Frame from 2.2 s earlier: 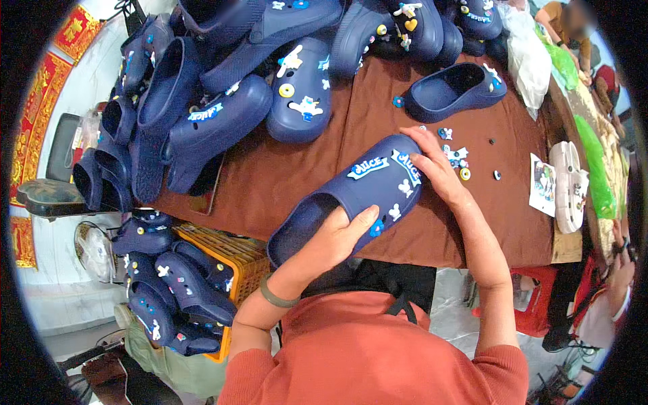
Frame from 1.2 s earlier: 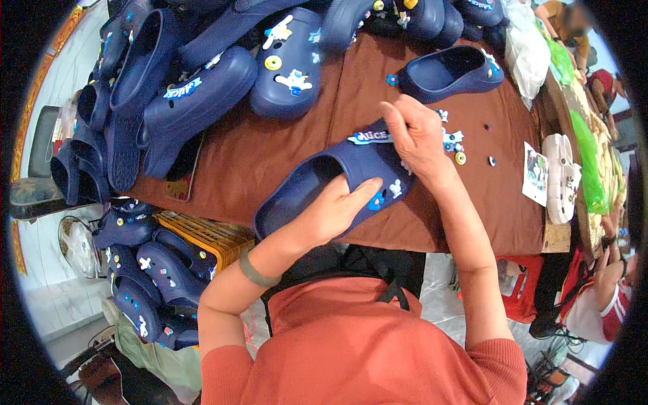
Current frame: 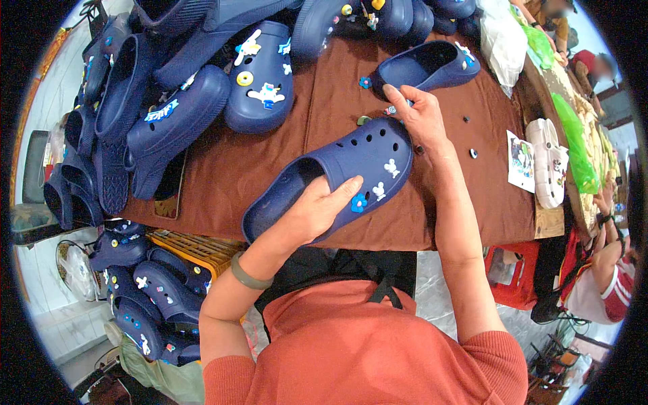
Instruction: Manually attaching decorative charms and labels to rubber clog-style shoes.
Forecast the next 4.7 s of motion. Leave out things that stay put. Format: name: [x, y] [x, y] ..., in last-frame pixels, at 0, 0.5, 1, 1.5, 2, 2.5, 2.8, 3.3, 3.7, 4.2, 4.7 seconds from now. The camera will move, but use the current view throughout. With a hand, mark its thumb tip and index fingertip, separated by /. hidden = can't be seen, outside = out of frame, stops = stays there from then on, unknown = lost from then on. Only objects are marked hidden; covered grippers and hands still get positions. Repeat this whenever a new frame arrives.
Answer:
navy rubber clog: [330, 180] [298, 172] [296, 173] [298, 172] [296, 171] [297, 172] [295, 171] [306, 168] stops
small white bunny charm: [391, 167] hidden hidden hidden hidden hidden hidden hidden hidden [393, 131] [393, 131]
small white bunny charm: [379, 190] [346, 179] [348, 181] hidden hidden hidden hidden hidden [384, 152] stops
blue flower charm: [358, 204] [329, 190] [330, 191] [330, 188] [329, 187] hidden hidden hidden hidden [383, 124] [383, 124]
left hand: [361, 180]/[372, 167] [322, 167]/[334, 157] [323, 166]/[336, 156] [318, 160]/[332, 157] [313, 154]/[333, 154] [309, 156]/[332, 164] [306, 154]/[331, 159] [302, 150]/[317, 155] [303, 152]/[315, 151] [301, 154]/[310, 152] [306, 155]/[320, 157]
right hand: [384, 89]/[395, 109] [335, 154]/[350, 151] [334, 167]/[352, 163] [325, 194]/[353, 185] [321, 199]/[338, 180] [306, 216]/[327, 196] [311, 213]/[340, 200] [358, 112]/[377, 120] [372, 98]/[384, 109] [410, 81]/[413, 101] [401, 114]/[401, 107]

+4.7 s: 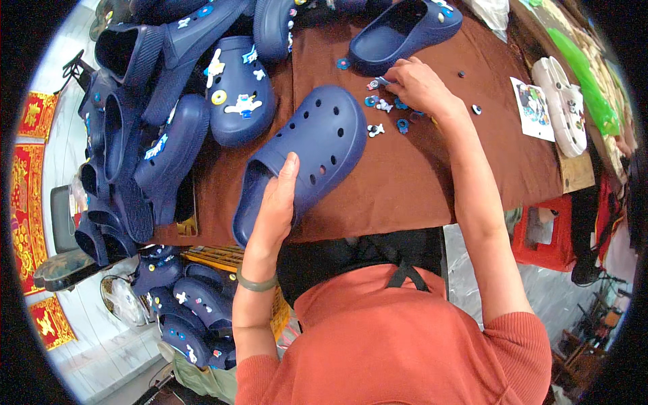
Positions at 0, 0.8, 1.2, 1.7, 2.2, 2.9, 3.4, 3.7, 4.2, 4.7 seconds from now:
navy rubber clog: [300, 162] [296, 165] [293, 167] [289, 169] [298, 164] [297, 166] [291, 168] [289, 169] [287, 171] [293, 166]
blue and white Alice label: [386, 82] [345, 88] [335, 102] [328, 114] [333, 112] [332, 112] [330, 110] [326, 110] [328, 115] [325, 107]
small white bunny charm: [384, 105] [384, 105] [384, 105] [384, 105] [384, 105] [383, 104] [351, 144] [334, 163] stops
left hand: [291, 153]/[312, 150] [295, 156]/[313, 155] [298, 154]/[316, 150] [302, 155]/[320, 155] [299, 158]/[315, 158] [300, 159]/[314, 159] [298, 157]/[316, 159] [304, 158]/[320, 154] [310, 161]/[321, 154] [302, 158]/[319, 159]
right hand: [391, 85]/[390, 78] [344, 95]/[348, 81] [354, 104]/[341, 92] [355, 127]/[339, 107] [395, 64]/[392, 57] [392, 107]/[387, 93] [357, 146]/[354, 135] [345, 164]/[342, 156] [344, 159]/[330, 117] [338, 160]/[327, 121]

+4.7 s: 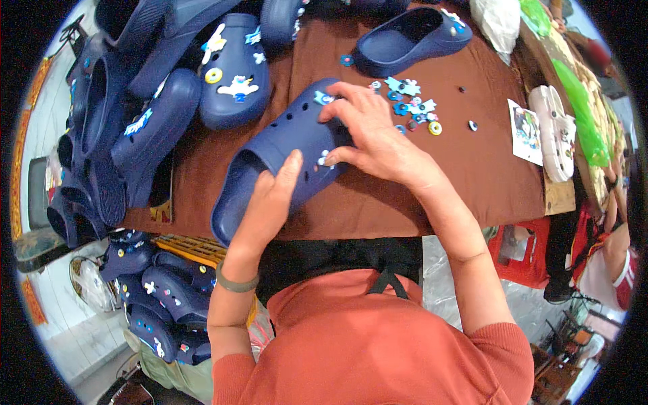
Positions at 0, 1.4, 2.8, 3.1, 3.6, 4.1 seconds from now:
navy rubber clog: [283, 158] [277, 162] [284, 164] [298, 173] [296, 178] [297, 182]
blue and white Alice label: [328, 100] [336, 106] [336, 106] [370, 130] [386, 147] [389, 150]
small white bunny charm: [325, 159] hidden [328, 160] [346, 183] [354, 193] [355, 197]
blue flower charm: hidden [302, 172] [310, 173] [332, 196] [342, 208] [346, 213]
yellow ring charm: [434, 128] [434, 128] [433, 127] [434, 120] [351, 133] [349, 146]
left hand: [295, 151]/[311, 154] [279, 142]/[315, 146] [315, 183]/[308, 177] [331, 205]/[321, 200] [342, 216]/[319, 222] [347, 222]/[329, 219]
right hand: [330, 157]/[325, 115] [315, 178]/[310, 168] [438, 129]/[444, 123] [435, 123]/[437, 113] [369, 137]/[358, 121] [370, 148]/[363, 128]

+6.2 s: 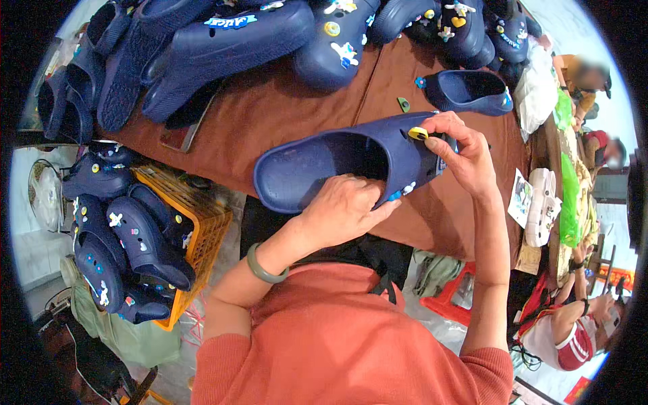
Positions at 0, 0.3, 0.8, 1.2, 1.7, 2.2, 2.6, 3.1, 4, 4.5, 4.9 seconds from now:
navy rubber clog: [352, 162] [351, 159] [351, 158] [350, 159] [349, 160] [346, 155] [346, 154] [352, 154] [359, 157] [356, 155] [366, 150]
blue and white Alice label: [444, 154] [444, 149] [444, 145] [439, 160] [438, 164] [438, 161] [437, 159] [437, 157] [436, 156] [434, 156] [434, 144]
small white bunny charm: [409, 188] [409, 183] [409, 183] [409, 183] [410, 185] [407, 177] [407, 176] [405, 177] stops
blue flower charm: [395, 195] [395, 190] [396, 189] [396, 191] [398, 194] [393, 182] [393, 179] [387, 177] [383, 178] stops
yellow ring charm: [418, 134] [415, 127] [413, 130] [416, 132] [404, 131] [394, 119] [387, 115] [385, 114] [385, 117] [390, 118] [393, 120]
left hand: [394, 206]/[372, 200] [397, 200]/[374, 193] [398, 200]/[370, 196] [398, 202]/[368, 198] [398, 204]/[375, 198] [395, 192]/[370, 188] [396, 189]/[369, 186] [388, 188]/[374, 181] [385, 188]/[371, 183] [382, 186]/[371, 180] [385, 187]/[377, 177]
right hand: [427, 143]/[423, 133] [421, 140]/[424, 128] [422, 141]/[422, 124] [428, 138]/[424, 125] [418, 136]/[413, 125] [405, 127]/[406, 118] [395, 117]/[394, 112] [393, 104]/[386, 102] [388, 113]/[385, 110] [395, 120]/[391, 113] [443, 102]/[432, 100]

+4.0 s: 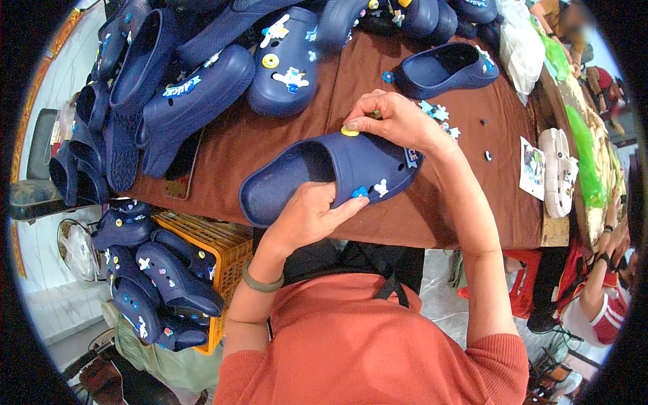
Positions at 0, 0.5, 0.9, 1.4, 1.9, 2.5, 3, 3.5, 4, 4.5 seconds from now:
navy rubber clog: [331, 177] [328, 176] [336, 169] [345, 166] [338, 167] [328, 170] stops
blue and white Alice label: [411, 156] [409, 156] [405, 144] [399, 146] [404, 145] hidden hidden hidden [406, 153] hidden
small pink and blue charm: hidden hidden [426, 150] [426, 150] [428, 148] [382, 132] [377, 125] [378, 128] [382, 131] [379, 125]
left hand: [362, 202]/[350, 199] [359, 201]/[351, 196] [361, 202]/[355, 192] [356, 199]/[342, 200] [358, 201]/[343, 203] [360, 203]/[349, 199] [350, 184]/[340, 203] [347, 180]/[342, 200] [353, 182]/[337, 206] [355, 184]/[334, 210]
right hand: [349, 126]/[350, 123] [357, 131]/[355, 124] [404, 97]/[396, 97] [444, 136]/[442, 130] [427, 155]/[428, 142] [388, 137]/[389, 126] [391, 143]/[384, 131] [385, 157]/[376, 133] [395, 131]/[390, 124] [387, 137]/[387, 132]

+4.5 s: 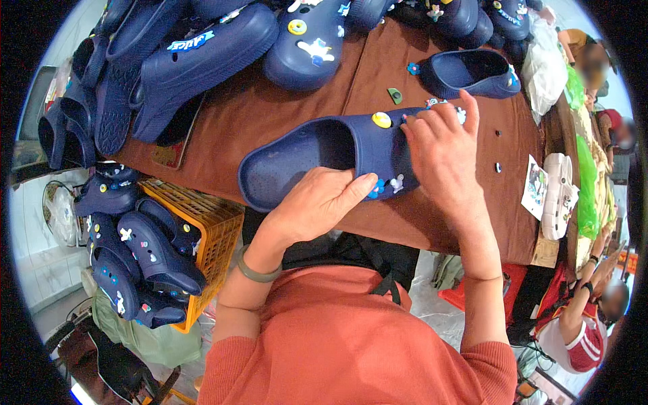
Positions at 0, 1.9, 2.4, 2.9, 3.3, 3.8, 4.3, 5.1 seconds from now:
navy rubber clog: [339, 160] [344, 143] [356, 145] [355, 148] [347, 144] stops
blue and white Alice label: hidden [384, 118] [398, 129] [407, 133] stops
small white bunny charm: [397, 183] [356, 161] [371, 170] [379, 175] stops
blue flower charm: [376, 188] [331, 168] [345, 177] [356, 180] stops
yellow ring charm: [382, 119] [339, 102] [351, 111] [358, 117] stops
small pink and blue charm: [407, 118] [365, 101] [376, 110] [385, 116] stops
left hand: [371, 177]/[342, 200] [331, 166]/[328, 168] [346, 175]/[336, 183] [353, 181]/[337, 187] [353, 181]/[326, 193] [355, 182]/[331, 192] [355, 182]/[333, 191] [357, 182]/[337, 188]
right hand: [410, 133]/[410, 127] [254, 358]/[223, 347] outside outside/[218, 390] outside/[244, 395] outside [282, 390]/[268, 393] outside

